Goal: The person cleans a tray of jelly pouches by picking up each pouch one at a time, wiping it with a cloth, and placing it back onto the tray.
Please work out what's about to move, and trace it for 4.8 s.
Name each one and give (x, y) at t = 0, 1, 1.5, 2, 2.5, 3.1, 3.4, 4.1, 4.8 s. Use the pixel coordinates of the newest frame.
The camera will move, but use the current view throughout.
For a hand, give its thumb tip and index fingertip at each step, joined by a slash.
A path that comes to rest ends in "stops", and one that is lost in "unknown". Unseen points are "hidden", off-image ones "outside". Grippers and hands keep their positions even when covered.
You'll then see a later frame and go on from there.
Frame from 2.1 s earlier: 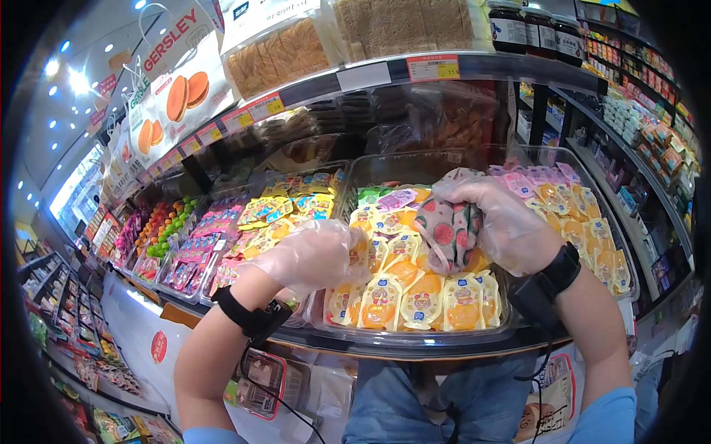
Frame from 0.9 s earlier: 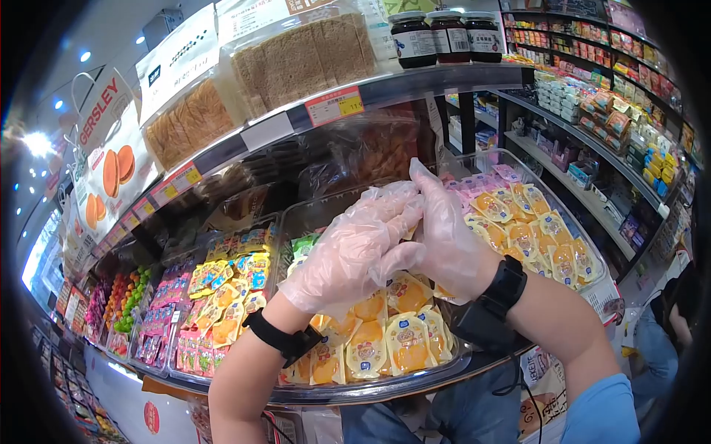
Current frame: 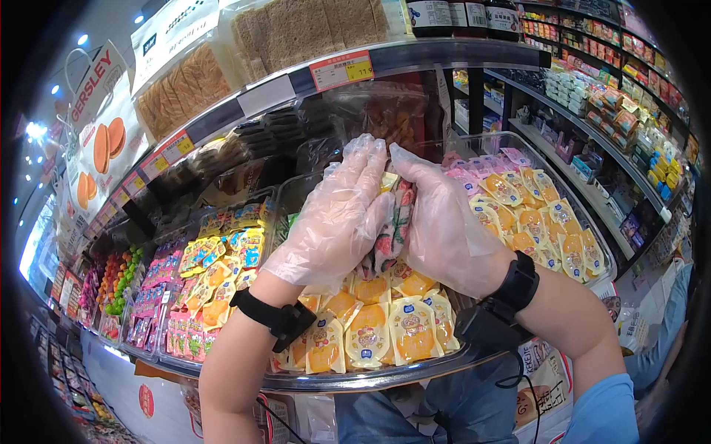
pink watermelon-print cloth: (394, 228) (372, 241) (393, 253) (390, 242) (379, 250) (376, 244) (382, 230) (408, 227) (414, 225)
yellow jelly pouch: (387, 181) (351, 192) (354, 196) (358, 201) (362, 206) (345, 182) (347, 171) (388, 204) (374, 194)
left hand: (385, 203)/(376, 152) (351, 161)/(371, 160) (404, 211)/(386, 147) (394, 202)/(380, 140) (384, 187)/(368, 168) (344, 154)/(321, 169) (337, 149)/(338, 158) (379, 219)/(382, 197) (367, 194)/(353, 216)
right hand: (403, 152)/(376, 151) (383, 169)/(356, 167) (381, 180)/(363, 176) (378, 182)/(354, 165) (395, 171)/(356, 165) (359, 208)/(357, 211) (375, 187)/(367, 187) (396, 223)/(378, 175) (392, 149)/(378, 152)

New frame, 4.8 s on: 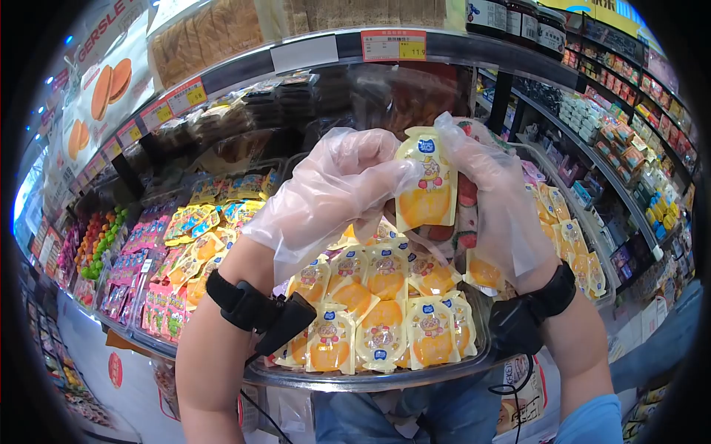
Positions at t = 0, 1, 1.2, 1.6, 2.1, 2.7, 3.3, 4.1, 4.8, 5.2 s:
pink watermelon-print cloth: (460, 220) (429, 210) (421, 222) (433, 212) (427, 211) (418, 225) (469, 163) (450, 186) (420, 228) (434, 238)
yellow jelly pouch: (425, 180) (299, 166) (217, 213) (221, 229) (225, 246) stops
yellow jelly pouch: (329, 342) (329, 342) (329, 342) (329, 342) (329, 342) (323, 189) hidden hidden (392, 159) (444, 187)
left hand: (420, 177)/(396, 199) (283, 155)/(280, 157) (211, 196)/(208, 201) (255, 242)/(230, 222) (343, 358)/(329, 291) (334, 166)/(312, 169) (441, 209)/(462, 159) (448, 218)/(429, 126) (401, 146)/(383, 134) (422, 194)/(445, 138)
right hand: (454, 135)/(431, 136) (444, 212)/(438, 149) (443, 225)/(433, 154) (450, 130)/(426, 160) (449, 134)/(425, 155) (422, 166)/(405, 178) (476, 112)/(438, 114) (440, 164)/(418, 140) (412, 172)/(398, 164) (426, 194)/(405, 158)

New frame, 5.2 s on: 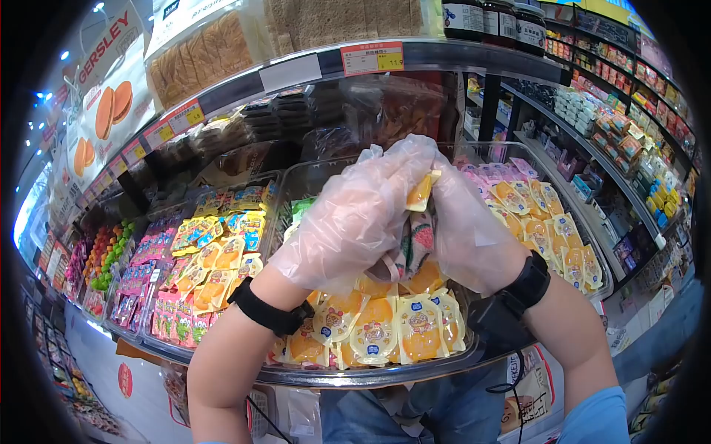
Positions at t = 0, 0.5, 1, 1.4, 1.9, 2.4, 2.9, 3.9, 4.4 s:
pink watermelon-print cloth: (413, 239) (419, 240) (410, 237) (401, 228) (407, 221) (401, 230) (403, 231) (399, 235) (410, 216)
yellow jelly pouch: (418, 191) (413, 189) (391, 184) (376, 183) (238, 212) (223, 254) hidden hidden hidden
yellow jelly pouch: hidden hidden hidden (308, 284) (308, 284) (308, 284) (308, 284) (342, 269) (396, 178)
left hand: (403, 198)/(421, 144) (421, 209)/(401, 139) (404, 204)/(383, 144) (374, 172)/(358, 170) (232, 181)/(231, 182) (256, 236)/(241, 226) (323, 308)/(302, 265) (341, 283)/(335, 249) (391, 195)/(396, 173)
right hand: (402, 198)/(384, 165) (423, 150)/(389, 161) (399, 203)/(383, 206) (390, 174)/(383, 182) (407, 181)/(396, 191) (410, 187)/(408, 192) (407, 187)/(402, 187) (397, 193)/(393, 197) (427, 144)/(399, 162)

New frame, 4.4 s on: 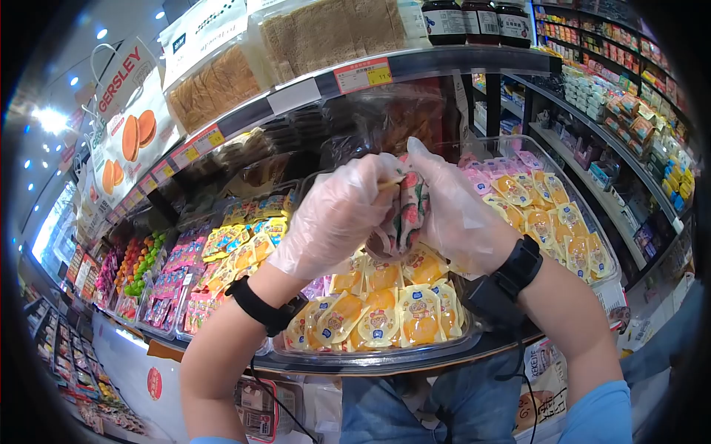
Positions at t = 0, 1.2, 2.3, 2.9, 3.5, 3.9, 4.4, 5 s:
pink watermelon-print cloth: (402, 213) (408, 225) hidden (412, 228) (394, 224) (393, 226) (408, 222) (404, 237)
yellow jelly pouch: (389, 181) (393, 180) (415, 187) (390, 186) (380, 168) (381, 162) (393, 162) (409, 183)
left hand: (387, 196)/(387, 177) (417, 201)/(392, 155) (422, 210)/(411, 151) (406, 198)/(381, 139) (375, 159)/(379, 163) (369, 150)/(380, 155) (372, 150)/(383, 157) (387, 174)/(395, 173)
right hand: (412, 149)/(389, 167) (414, 202)/(386, 153) (428, 197)/(407, 164) (401, 180)/(392, 177) (384, 178)/(374, 174) (381, 188)/(372, 178) (416, 153)/(398, 146) (433, 133)/(399, 140)

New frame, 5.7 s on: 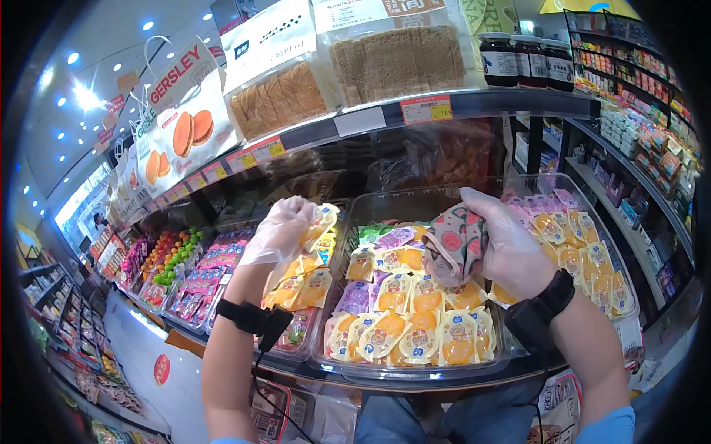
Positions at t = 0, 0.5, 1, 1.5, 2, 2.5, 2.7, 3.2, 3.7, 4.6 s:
pink watermelon-print cloth: (455, 244) (457, 243) (455, 250) (448, 256) (481, 231) (458, 255) (458, 257) (447, 259) (453, 274) (455, 233)
yellow jelly pouch: (381, 336) (381, 336) (373, 334) (389, 248) (465, 232) (447, 228) (445, 224) (435, 220) (436, 219) (449, 216)
yellow jelly pouch: hidden hidden hidden (367, 215) (462, 247) (427, 223) (407, 239) hidden hidden hidden
left hand: (315, 205)/(315, 216) (366, 300)/(340, 287) (389, 342)/(366, 316) (385, 220)/(377, 218) (464, 260)/(476, 243) (441, 221)/(444, 219) (425, 219)/(428, 216) (449, 237)/(435, 180) (460, 245)/(438, 186) (454, 239)/(451, 191)
right hand: (470, 197)/(459, 201) (465, 207)/(460, 211) (458, 214)/(453, 219) (454, 218)/(444, 238) (463, 243)/(469, 201) (461, 210)/(444, 215) (458, 229)/(442, 224) (448, 212)/(436, 212) (437, 230)/(425, 226) (454, 201)/(429, 208)

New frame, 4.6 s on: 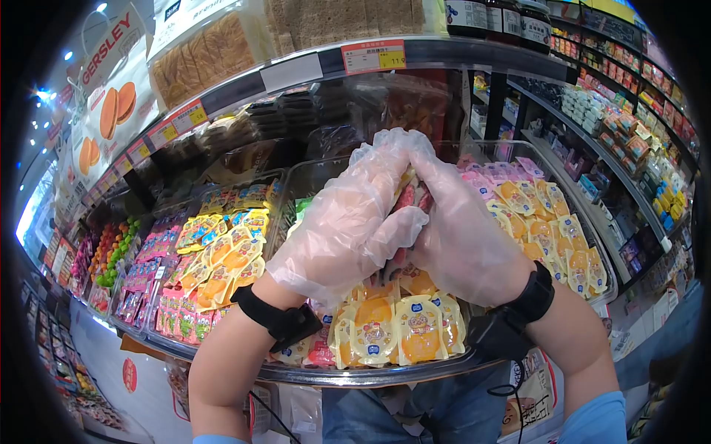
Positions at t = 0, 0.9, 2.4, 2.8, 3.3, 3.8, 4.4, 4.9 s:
pink watermelon-print cloth: (411, 203) (404, 244) (376, 265) (380, 307) (394, 333) (393, 344) (385, 263) (427, 214)
yellow jelly pouch: (404, 181) (399, 197) (378, 203) (374, 227) (376, 255) (377, 283) (359, 208) (411, 186)
left hand: (410, 211)/(404, 151) (385, 185)/(389, 158) (367, 155)/(354, 185) (373, 162)/(362, 203) (380, 197)/(379, 201) (389, 223)/(367, 253) (368, 168)/(359, 178) (413, 218)/(419, 173)
right hand: (410, 162)/(376, 172) (392, 184)/(378, 186) (371, 211)/(352, 195) (364, 273)/(348, 242) (376, 317)/(356, 286) (382, 296)/(358, 272) (369, 205)/(355, 210) (430, 146)/(393, 160)

